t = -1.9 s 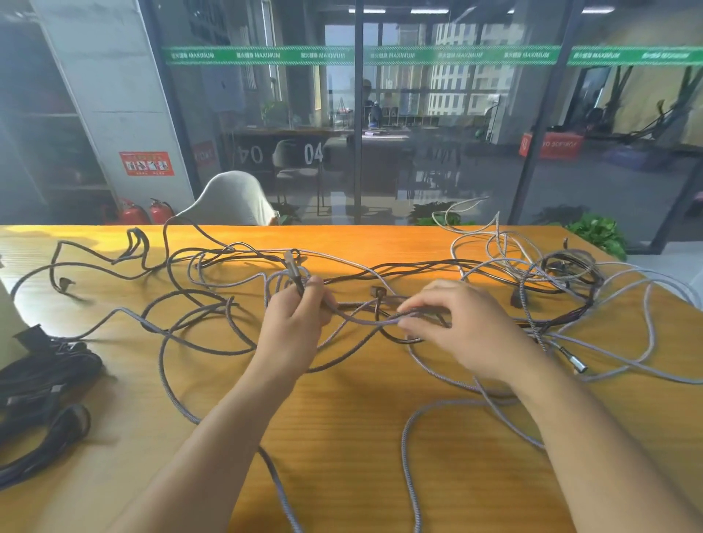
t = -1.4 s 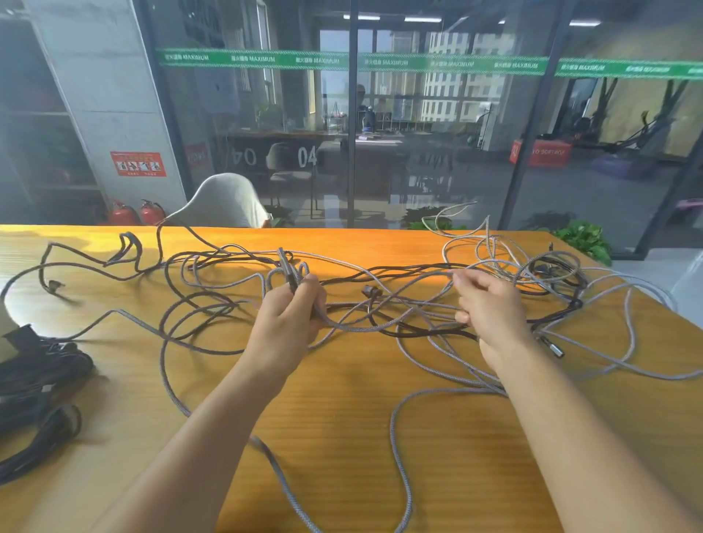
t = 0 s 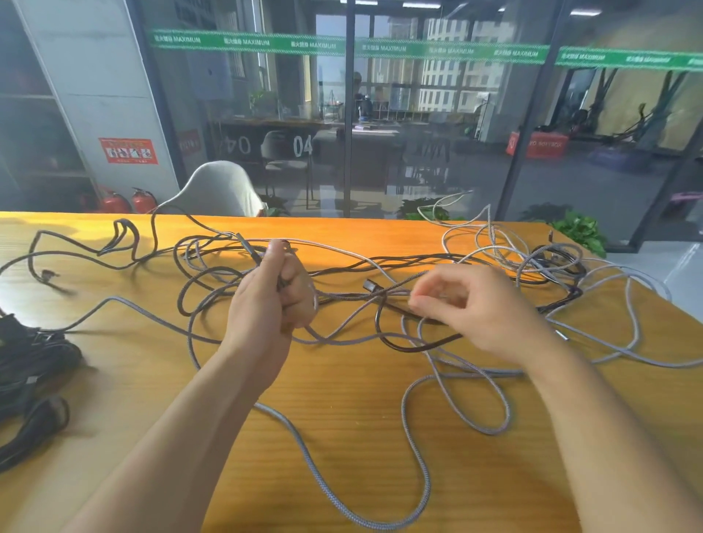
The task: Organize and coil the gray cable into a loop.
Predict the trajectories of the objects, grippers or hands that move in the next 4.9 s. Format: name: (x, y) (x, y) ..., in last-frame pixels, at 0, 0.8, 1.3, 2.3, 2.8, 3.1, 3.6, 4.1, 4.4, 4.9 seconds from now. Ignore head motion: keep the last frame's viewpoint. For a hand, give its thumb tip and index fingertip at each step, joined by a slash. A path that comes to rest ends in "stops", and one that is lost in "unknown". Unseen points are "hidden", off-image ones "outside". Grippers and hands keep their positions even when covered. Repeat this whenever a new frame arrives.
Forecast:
gray braided cable: (346, 342) (325, 341) (331, 365) (339, 349) (334, 353) (333, 354) (330, 349) (324, 353) (327, 360) (343, 376)
black power cord: (395, 346) (400, 319) (404, 301) (467, 300) (434, 297) (438, 274) (436, 275) (437, 288) (439, 287) (394, 241)
left hand: (280, 245)/(273, 286) (264, 241)/(259, 279) (249, 234)/(258, 275) (254, 237)/(270, 274) (259, 237)/(268, 275) (261, 236)/(270, 275) (262, 237)/(269, 278) (272, 242)/(277, 281) (290, 252)/(284, 289) (335, 281)/(341, 291)
right hand: (408, 303)/(411, 301) (378, 328)/(413, 336) (433, 294)/(444, 318) (528, 264)/(527, 255) (461, 290)/(465, 311) (462, 280)/(463, 279) (468, 296)/(458, 291) (387, 297)/(363, 272) (370, 321)/(365, 300) (420, 262)/(402, 272)

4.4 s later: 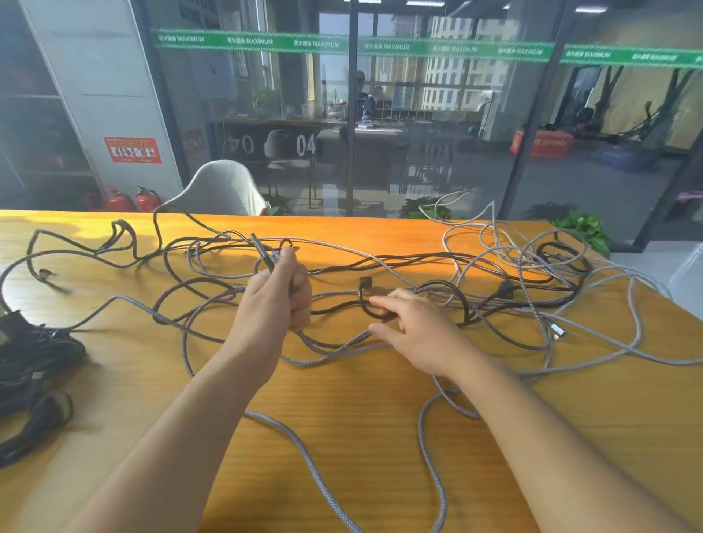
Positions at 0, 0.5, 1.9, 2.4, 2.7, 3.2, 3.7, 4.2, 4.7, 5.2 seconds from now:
gray braided cable: (327, 357) (343, 373) (348, 366) (357, 365) stops
black power cord: (439, 285) (394, 239) (366, 317) (385, 307) (397, 284) (381, 305) (390, 319) (416, 237) (476, 225) (480, 217)
left hand: (290, 250)/(285, 286) (335, 279)/(341, 289) (318, 268)/(334, 279) (320, 271)/(336, 287) (319, 267)/(337, 282) stops
right hand: (371, 319)/(366, 298) (420, 260)/(402, 270) (362, 327)/(397, 267) (391, 312)/(421, 288) (402, 290)/(447, 271) (390, 313)/(404, 296) (427, 294)/(425, 323) (452, 263)/(450, 255) (490, 263)/(485, 263) (494, 261)/(491, 262)

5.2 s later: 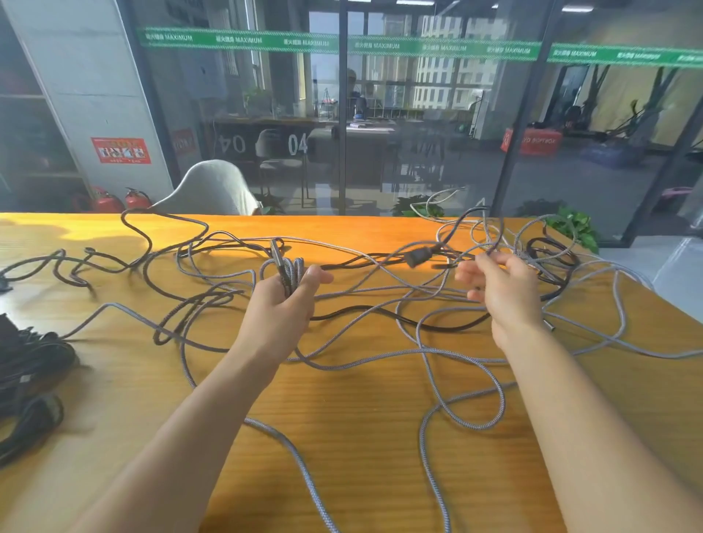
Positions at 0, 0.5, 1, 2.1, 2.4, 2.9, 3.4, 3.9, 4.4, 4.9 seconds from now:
gray braided cable: (351, 364) (351, 365) (329, 361) (375, 283) (359, 289) (332, 302) (296, 316) (354, 299) (385, 322) (338, 300)
black power cord: (467, 214) (450, 285) stops
left hand: (313, 265)/(331, 279) (316, 265)/(334, 278) (295, 240)/(311, 275) (382, 303)/(369, 338) (359, 272)/(352, 325) (336, 269)/(345, 313) (284, 240)/(295, 281) (309, 248)/(299, 290) (371, 289)/(353, 330) (337, 263)/(336, 319)
right hand: (482, 258)/(479, 258) (493, 255)/(489, 254) (335, 347)/(320, 318) (413, 258)/(398, 279) (376, 275)/(365, 290) (341, 308)/(337, 302) (325, 355)/(306, 367) (376, 337)/(391, 352) (398, 269)/(433, 291) (356, 297)/(346, 303)

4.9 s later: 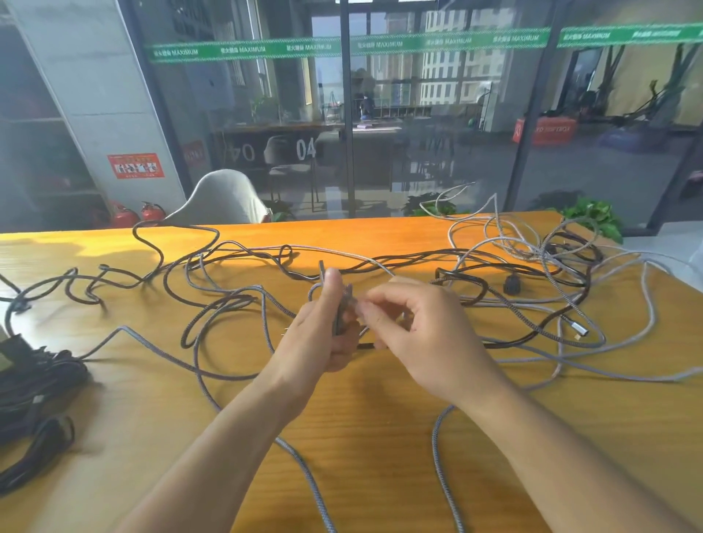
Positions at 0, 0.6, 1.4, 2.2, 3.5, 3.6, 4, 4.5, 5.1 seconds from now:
gray braided cable: (344, 310) (297, 325) (382, 326) (324, 288) (381, 332) (379, 326) (361, 308) (318, 283) (311, 309)
left hand: (341, 271)/(343, 330) (288, 260)/(295, 290) (359, 304)/(347, 343) (342, 271)/(332, 320) (356, 310)/(342, 345) (366, 316)/(347, 351) (368, 316)/(340, 348) (344, 271)/(343, 323) (316, 255)/(317, 295)
right hand: (363, 306)/(352, 312) (337, 367)/(321, 383) (421, 305)/(449, 312) (368, 309)/(335, 285) (410, 308)/(440, 324) (399, 293)/(445, 310) (388, 285)/(376, 303) (367, 312)/(341, 284) (330, 379)/(330, 410)

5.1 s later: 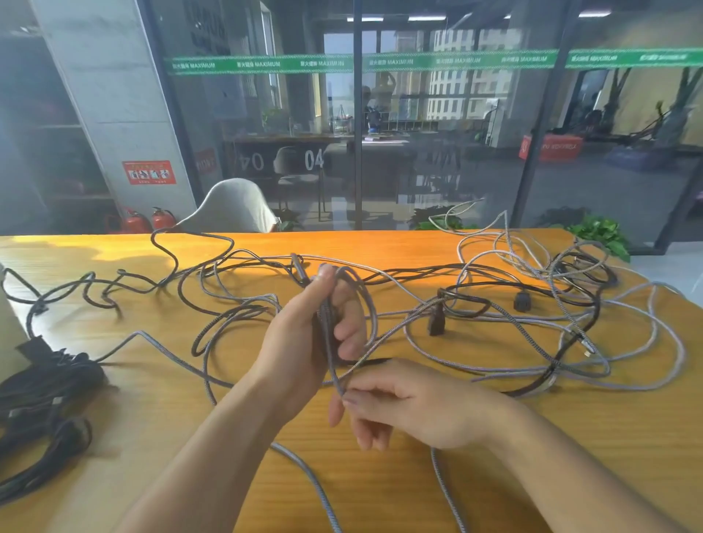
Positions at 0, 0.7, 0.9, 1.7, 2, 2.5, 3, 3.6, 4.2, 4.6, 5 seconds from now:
gray braided cable: (328, 321) (394, 351) (404, 355) (358, 314) (338, 306) (328, 321) (360, 313) (393, 332) (326, 295) (312, 312) (360, 321)
left hand: (336, 268)/(336, 307) (377, 315)/(352, 353) (402, 340)/(374, 371) (355, 290)/(331, 327) (367, 292)/(330, 331) (334, 268)/(340, 319) (304, 251)/(316, 305) (406, 322)/(370, 363) (348, 286)/(331, 321) (318, 276)/(315, 323) (337, 272)/(334, 310)
right hand: (345, 390)/(344, 422) (436, 325)/(466, 339) (401, 307)/(445, 325) (386, 321)/(390, 349) (370, 355)/(381, 381) (361, 374)/(341, 397) (448, 348)/(460, 367) (409, 299)/(407, 307) (380, 333)/(362, 302) (350, 392)/(324, 400) (358, 389)/(383, 413)

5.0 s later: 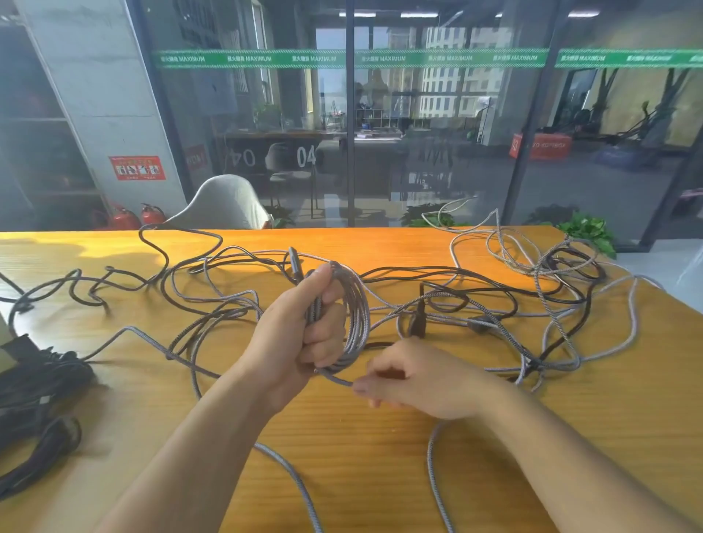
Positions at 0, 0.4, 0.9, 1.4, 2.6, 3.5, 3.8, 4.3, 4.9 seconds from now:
gray braided cable: (354, 316) (368, 322) (394, 344) (356, 301) (317, 294) (352, 308) (357, 319) (345, 310) (387, 350)
left hand: (330, 269)/(327, 305) (341, 274)/(332, 317) (389, 323)/(368, 358) (374, 299)/(345, 349) (332, 287)/(319, 330) (329, 279)/(299, 305) (344, 291)/(308, 312) (316, 274)/(300, 300) (385, 337)/(334, 364)
right hand: (351, 384)/(376, 408) (441, 340)/(456, 359) (422, 283)/(435, 311) (391, 315)/(366, 285) (344, 346)/(335, 360) (388, 332)/(397, 333) (393, 349)/(391, 352) (419, 352)/(421, 353) (387, 344)/(438, 338)

